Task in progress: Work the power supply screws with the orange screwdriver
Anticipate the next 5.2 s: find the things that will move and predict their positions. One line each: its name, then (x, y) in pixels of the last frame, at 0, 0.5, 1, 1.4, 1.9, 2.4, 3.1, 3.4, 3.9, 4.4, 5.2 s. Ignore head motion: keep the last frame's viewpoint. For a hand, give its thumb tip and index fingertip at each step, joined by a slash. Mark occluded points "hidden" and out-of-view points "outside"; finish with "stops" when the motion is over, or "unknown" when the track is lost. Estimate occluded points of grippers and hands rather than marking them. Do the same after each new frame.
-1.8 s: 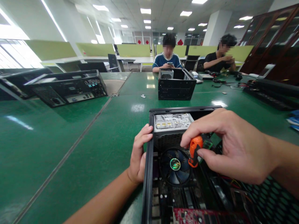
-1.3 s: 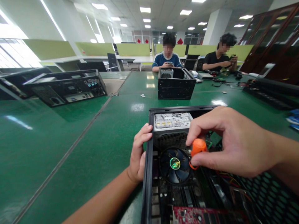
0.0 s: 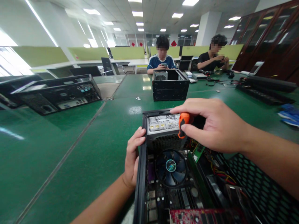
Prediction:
orange and black screwdriver: (183, 125) (181, 127) (182, 127) (180, 128) (176, 125) (159, 131) (158, 133) (157, 135) (157, 154) (156, 159) (170, 157)
left hand: (142, 155)/(142, 141) (142, 156)/(142, 142) (143, 155)/(142, 142) (143, 156)/(142, 141) (143, 156)/(142, 141) (141, 162)/(144, 142) (142, 161)/(144, 141) (144, 160)/(144, 142) stops
right hand: (181, 128)/(168, 122) (181, 127)/(167, 121) (181, 127)/(167, 124) (175, 127)/(171, 126) (175, 124)/(164, 117) (162, 129)/(149, 122) (161, 131)/(149, 126) (159, 133)/(148, 129) (157, 147)/(142, 147) (153, 157)/(145, 156) (164, 157)/(164, 157)

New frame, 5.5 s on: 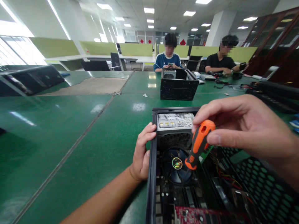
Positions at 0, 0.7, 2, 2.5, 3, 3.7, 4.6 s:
orange and black screwdriver: (199, 144) (200, 150) (204, 153) (203, 153) (203, 149) (205, 152) (195, 120)
right hand: (190, 139)/(192, 136) (196, 151)/(195, 151) (200, 164)/(195, 157) (199, 160)/(200, 157) (198, 157)/(199, 153) (198, 169)/(208, 151) (194, 115)/(179, 112)

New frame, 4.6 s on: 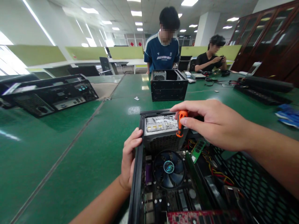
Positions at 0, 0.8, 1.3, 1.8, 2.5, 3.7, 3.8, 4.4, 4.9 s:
orange and black screwdriver: (181, 123) (180, 125) (179, 127) (179, 129) (180, 129) (181, 127) (180, 128) (177, 127) (162, 127)
left hand: (138, 156)/(139, 143) (138, 157)/(138, 143) (138, 157)/(137, 143) (139, 156)/(137, 143) (139, 156)/(138, 143) (139, 157)/(138, 143) (139, 157)/(138, 143) (143, 160)/(140, 143) (140, 162)/(141, 143)
right hand: (180, 118)/(165, 116) (179, 120)/(164, 118) (176, 125)/(166, 124) (175, 127)/(166, 126) (176, 125)/(167, 124) (182, 125)/(169, 119) (178, 128)/(174, 125) (174, 127)/(167, 122) (163, 126)/(154, 116)

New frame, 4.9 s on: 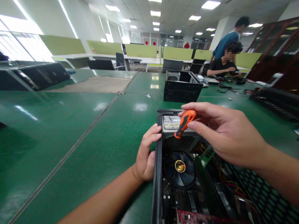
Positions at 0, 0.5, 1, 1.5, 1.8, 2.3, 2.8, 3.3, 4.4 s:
orange and black screwdriver: (184, 124) (176, 130) (176, 130) (178, 128) (176, 132) (177, 137) (178, 153) (176, 156) (202, 153)
right hand: (186, 123)/(177, 112) (178, 130)/(165, 123) (178, 130)/(165, 125) (179, 128)/(169, 122) (176, 133)/(168, 129) (174, 138)/(173, 135) (183, 147)/(163, 144) (182, 151)/(160, 147) (206, 152)/(193, 155)

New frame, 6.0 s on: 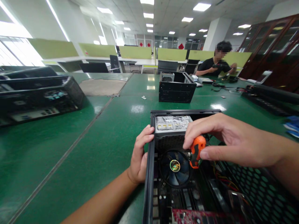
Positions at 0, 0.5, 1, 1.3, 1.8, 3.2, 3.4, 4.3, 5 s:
orange and black screwdriver: (197, 151) (194, 124) (191, 126) (189, 127) (189, 126) (171, 133) (170, 132) (169, 155) (169, 157)
right hand: (192, 155)/(185, 155) (190, 119)/(179, 115) (188, 121)/(176, 116) (187, 122)/(175, 117) (190, 124)/(176, 116) (178, 129)/(160, 127) (176, 129)/(159, 126) (171, 148)/(150, 146) (173, 151)/(152, 153)

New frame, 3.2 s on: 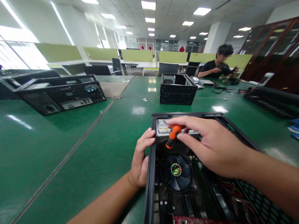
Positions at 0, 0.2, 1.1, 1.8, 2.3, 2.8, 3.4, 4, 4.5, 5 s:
orange and black screwdriver: (172, 137) (172, 136) (171, 160) (171, 161) (171, 162) (170, 165) (193, 145) (201, 154) stops
right hand: (179, 133)/(161, 130) (177, 133)/(161, 129) (172, 152)/(152, 150) (175, 155)/(154, 157) (175, 156)/(156, 155) (165, 170)/(162, 169) (189, 137)/(173, 141) (201, 151)/(193, 158) (201, 152)/(198, 159) (201, 154)/(198, 160)

